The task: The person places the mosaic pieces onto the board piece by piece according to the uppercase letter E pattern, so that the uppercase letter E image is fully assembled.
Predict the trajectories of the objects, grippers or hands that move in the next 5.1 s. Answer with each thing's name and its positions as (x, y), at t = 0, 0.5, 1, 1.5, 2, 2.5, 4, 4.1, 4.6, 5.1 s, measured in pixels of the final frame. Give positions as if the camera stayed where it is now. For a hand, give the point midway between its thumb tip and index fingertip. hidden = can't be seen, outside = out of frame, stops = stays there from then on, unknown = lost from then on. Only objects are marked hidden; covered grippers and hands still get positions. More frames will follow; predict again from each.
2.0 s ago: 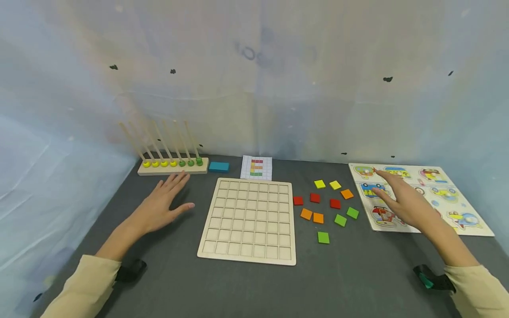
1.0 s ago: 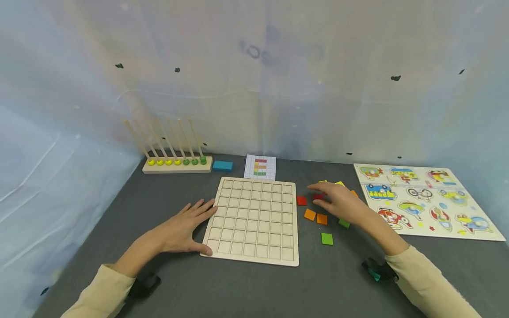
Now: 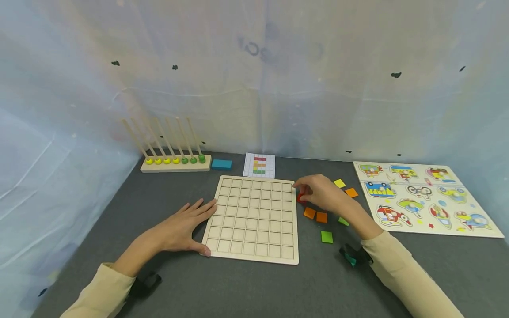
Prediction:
red square tile: (301, 199) (284, 191) (256, 187) (245, 192) stops
red square tile: (319, 197) (319, 197) (319, 197) (319, 197) (319, 197) hidden (318, 197) (318, 198) (304, 194) (282, 193)
right hand: (294, 194) (276, 187) (249, 182) (237, 186) (239, 188) (265, 182) (313, 195) (312, 194) (298, 190) (276, 189)

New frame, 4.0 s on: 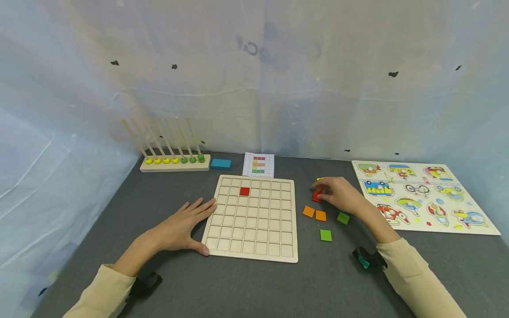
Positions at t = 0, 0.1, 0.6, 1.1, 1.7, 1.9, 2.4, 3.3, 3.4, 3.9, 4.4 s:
red square tile: (317, 196) (316, 197) (302, 193) (281, 192) (258, 192) stops
right hand: (312, 194) (311, 193) (297, 189) (275, 188) (252, 187) (249, 188) (249, 189) (281, 189) (290, 190) (330, 196) (335, 200)

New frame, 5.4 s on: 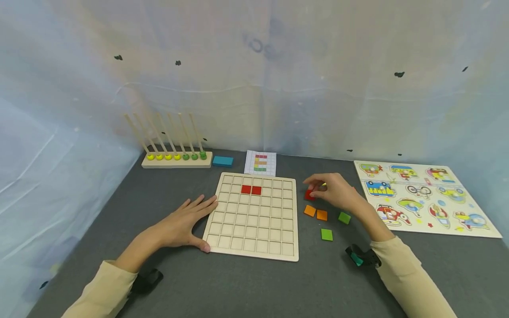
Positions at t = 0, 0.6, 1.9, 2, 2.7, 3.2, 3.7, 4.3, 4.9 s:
red square tile: (309, 195) (284, 192) (266, 191) stops
yellow square tile: (324, 184) (324, 184) (324, 184) (324, 184) (323, 182) (322, 180) (323, 183) (304, 186) (272, 193)
right hand: (305, 190) (279, 187) (260, 187) (260, 187) (300, 178) (320, 179) (318, 180) (300, 180) (268, 188)

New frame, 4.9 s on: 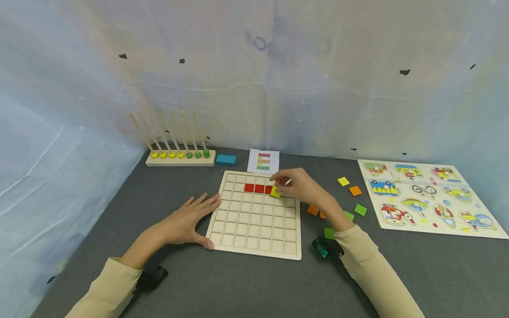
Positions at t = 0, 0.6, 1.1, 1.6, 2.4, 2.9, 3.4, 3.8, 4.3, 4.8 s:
yellow square tile: (275, 192) (255, 194) (246, 196) stops
orange square tile: (355, 190) (355, 190) (355, 190) (355, 190) (355, 190) (355, 190) (355, 192) (354, 193) (354, 196) (341, 198)
right hand: (271, 186) (249, 190) (239, 192) (240, 193) (247, 193) (298, 183) (340, 185) (348, 191) (349, 194) (338, 191)

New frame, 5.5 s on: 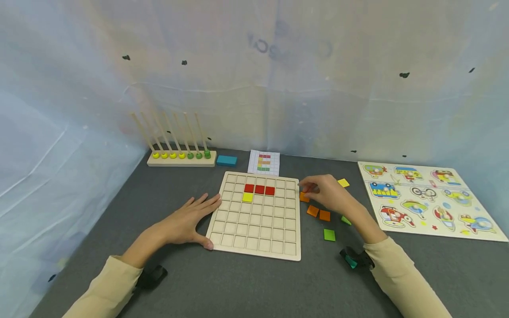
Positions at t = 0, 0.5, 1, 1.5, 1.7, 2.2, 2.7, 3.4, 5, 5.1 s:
orange square tile: (305, 197) (290, 196) (269, 200) (248, 206) stops
orange square tile: (313, 211) (313, 211) (313, 211) (313, 211) (313, 211) (313, 211) (313, 211) (313, 211) (287, 207) (283, 206)
right hand: (300, 192) (283, 189) (261, 195) (241, 202) (239, 205) (241, 208) (265, 204) (306, 209) (278, 203) (275, 203)

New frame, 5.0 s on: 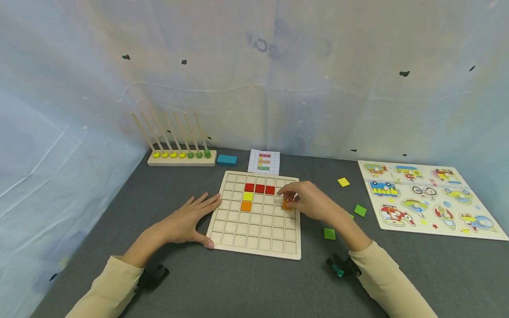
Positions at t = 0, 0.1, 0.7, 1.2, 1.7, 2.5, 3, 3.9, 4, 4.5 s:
orange square tile: (287, 206) (283, 205) (260, 207) stops
orange square tile: (325, 214) (325, 214) (325, 214) (325, 214) (325, 214) (325, 214) (325, 213) (304, 210) (303, 210) (282, 206)
right hand: (278, 202) (275, 202) (251, 204) (248, 204) (254, 205) (316, 211) (320, 212) (293, 203) (290, 202) (270, 200)

